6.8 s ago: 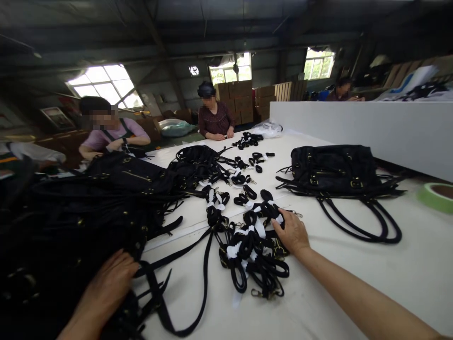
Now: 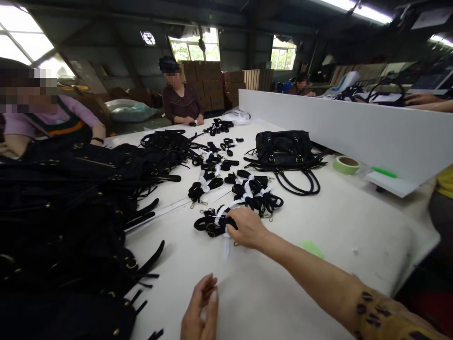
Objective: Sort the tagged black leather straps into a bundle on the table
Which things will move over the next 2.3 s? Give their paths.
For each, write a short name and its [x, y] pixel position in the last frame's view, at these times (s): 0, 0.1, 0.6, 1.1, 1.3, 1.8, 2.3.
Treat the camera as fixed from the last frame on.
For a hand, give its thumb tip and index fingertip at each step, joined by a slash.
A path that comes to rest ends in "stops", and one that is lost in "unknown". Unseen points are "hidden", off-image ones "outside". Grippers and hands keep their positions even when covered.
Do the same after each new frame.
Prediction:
bundle of tagged black straps: [218, 221] [218, 231] [180, 265] [182, 250] [185, 245] [196, 237] [191, 238]
coiled black strap with white tag: hidden [230, 213] [219, 234] [201, 232] hidden hidden hidden
coiled black strap with white tag: hidden hidden [224, 211] [224, 211] [217, 227] [212, 230] hidden
right hand: [227, 228]/[227, 223] [223, 250]/[223, 241] [230, 235]/[231, 233] [199, 223]/[207, 224] [206, 222]/[211, 215] [206, 220]/[206, 217] [237, 198]/[241, 192]

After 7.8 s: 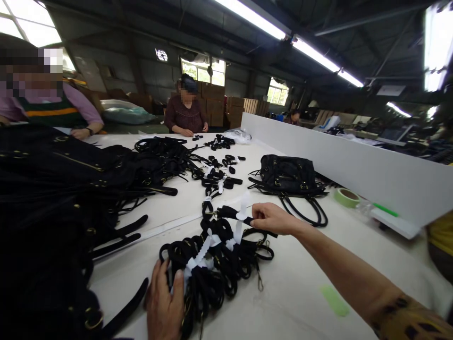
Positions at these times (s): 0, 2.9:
left hand: [177, 271]/[168, 259] [163, 273]/[158, 261]
right hand: [254, 225]/[257, 223] [247, 209]/[240, 200]

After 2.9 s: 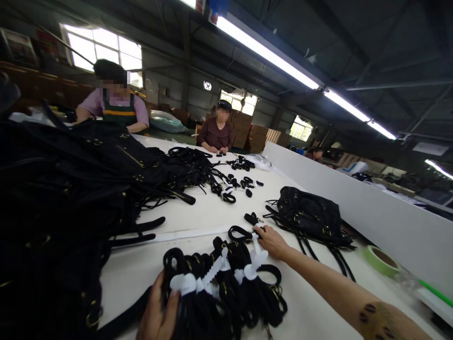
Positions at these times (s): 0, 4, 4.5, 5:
coiled black strap with white tag: hidden [261, 225] [264, 236] [279, 249]
right hand: [260, 239]/[255, 227] [267, 236]/[271, 227] [275, 256]/[276, 246] [294, 274]/[290, 256]

